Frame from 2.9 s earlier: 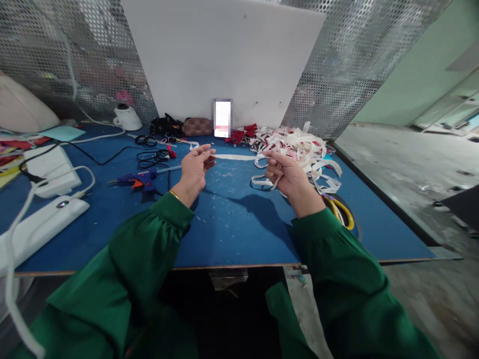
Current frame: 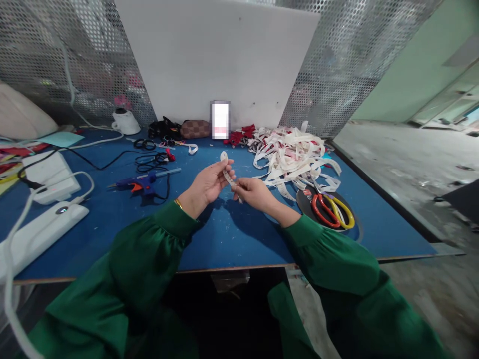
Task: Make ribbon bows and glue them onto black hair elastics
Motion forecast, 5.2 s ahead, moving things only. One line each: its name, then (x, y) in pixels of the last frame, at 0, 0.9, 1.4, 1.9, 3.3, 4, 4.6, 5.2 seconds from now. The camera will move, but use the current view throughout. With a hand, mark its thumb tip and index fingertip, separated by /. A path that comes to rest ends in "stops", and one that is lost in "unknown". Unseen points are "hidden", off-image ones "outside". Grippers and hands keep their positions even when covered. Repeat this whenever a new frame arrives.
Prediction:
white printed ribbon strip: (228, 177) (229, 165) (240, 168) (244, 173) (249, 181) (236, 170) (232, 179) (209, 161)
red and yellow handled scissors: (325, 204) (296, 213) (276, 219) (267, 219) (270, 218) (307, 208) (327, 206) (327, 206)
left hand: (228, 161)/(230, 162) (234, 166)/(235, 170) (245, 172)/(242, 179) (248, 175)/(246, 183) (248, 184)/(245, 192) (242, 172)/(239, 183) (239, 166)/(237, 168) (210, 148)/(207, 151)

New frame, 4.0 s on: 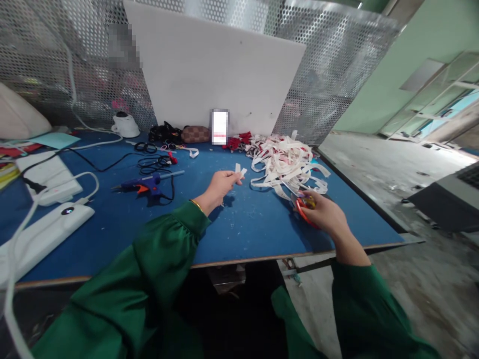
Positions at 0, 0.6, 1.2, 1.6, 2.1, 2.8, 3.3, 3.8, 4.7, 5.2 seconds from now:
white printed ribbon strip: (239, 172) (237, 180) (212, 164) (198, 129) (194, 128) (200, 131) stops
red and yellow handled scissors: (302, 205) (318, 203) stops
white printed ribbon strip: hidden hidden hidden hidden hidden hidden hidden (249, 183) (247, 173) (251, 169)
left hand: (245, 173)/(242, 183) (242, 168)/(240, 169) (214, 152)/(211, 155) (188, 106)/(189, 111) (195, 106)/(191, 106) (255, 155)/(253, 154) (242, 168)/(240, 183) (246, 175)/(245, 180) (248, 170)/(245, 176) (252, 174)/(248, 178)
right hand: (296, 206)/(300, 194) (254, 181)/(252, 180) (228, 185)/(233, 193) (225, 197)/(228, 200) (224, 198)/(225, 200) (229, 189)/(230, 192) (288, 161)/(285, 162) (252, 186)/(253, 187) (289, 149)/(289, 151) (265, 161)/(255, 159)

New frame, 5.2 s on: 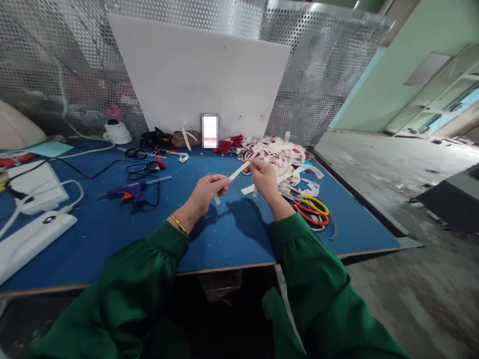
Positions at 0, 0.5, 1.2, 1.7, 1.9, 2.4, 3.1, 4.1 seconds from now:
white printed ribbon strip: (234, 175) (235, 176) (234, 176) (225, 172) (221, 170) (220, 173) (227, 173) (233, 178)
left hand: (233, 179)/(231, 184) (236, 181)/(231, 185) (237, 183)/(237, 187) (227, 171)/(226, 166) (221, 167)/(219, 159) (222, 169)/(219, 158) (226, 179)/(229, 164) (236, 189)/(241, 180)
right hand: (249, 165)/(240, 163) (251, 170)/(246, 157) (241, 172)/(236, 173) (226, 177)/(228, 185) (226, 175)/(229, 180) (224, 179)/(227, 184) (229, 175)/(227, 177) (243, 168)/(236, 158)

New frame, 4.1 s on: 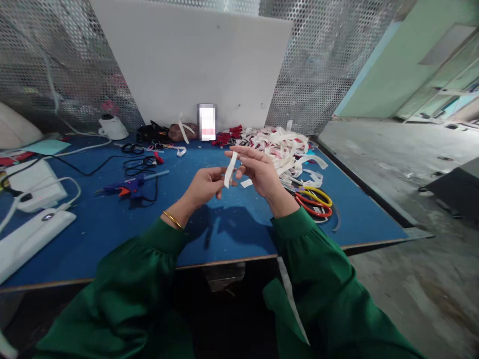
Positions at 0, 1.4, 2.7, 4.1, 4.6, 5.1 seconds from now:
left hand: (234, 182)/(239, 173) (233, 183)/(240, 172) (227, 171)/(226, 158) (227, 177)/(235, 168) (231, 177)/(235, 170) (226, 179)/(233, 172)
right hand: (240, 159)/(232, 150) (236, 169)/(231, 160) (225, 171)/(222, 169) (229, 166)/(228, 169) (229, 166)/(229, 169) (226, 172)/(230, 177)

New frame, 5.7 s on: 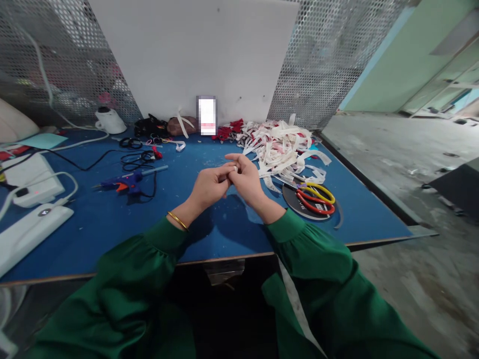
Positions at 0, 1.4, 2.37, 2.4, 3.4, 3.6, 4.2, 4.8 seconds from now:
white printed ribbon strip: (234, 169) (228, 166) (226, 161) (226, 161) (226, 160) (227, 160) (232, 164) (226, 165)
left hand: (231, 181)/(241, 175) (233, 173)/(237, 160) (229, 166)/(229, 155) (229, 166)/(229, 155) (228, 168)/(232, 160) (227, 169)/(233, 161) (234, 175)/(239, 166) (232, 169)/(232, 160)
right hand: (230, 174)/(225, 157) (226, 167)/(226, 165) (234, 161)/(238, 165) (234, 161)/(238, 164) (226, 164)/(223, 173) (226, 167)/(226, 172) (228, 170)/(226, 161) (226, 170)/(226, 167)

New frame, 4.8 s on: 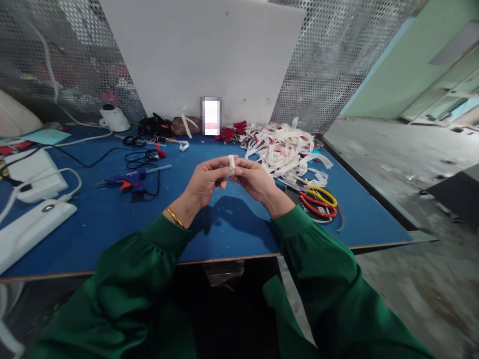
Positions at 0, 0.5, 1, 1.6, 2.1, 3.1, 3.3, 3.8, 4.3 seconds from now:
white printed ribbon strip: (232, 166) (230, 164) (228, 161) (230, 164) (230, 168) (225, 178) (230, 174) (233, 169) (228, 166)
left hand: (238, 169)/(238, 160) (235, 168)/(236, 162) (233, 165)/(232, 156) (235, 168)/(235, 161) (233, 169)/(234, 169) (223, 156)/(231, 179) (227, 156)/(231, 174) (235, 168)/(233, 170) (233, 164)/(229, 169)
right hand: (231, 170)/(231, 168) (226, 169)/(229, 172) (234, 160)/(237, 165) (236, 158)/(240, 165) (235, 164)/(237, 168) (227, 181)/(229, 187) (233, 169)/(234, 172) (232, 162)/(237, 166) (231, 168)/(230, 168)

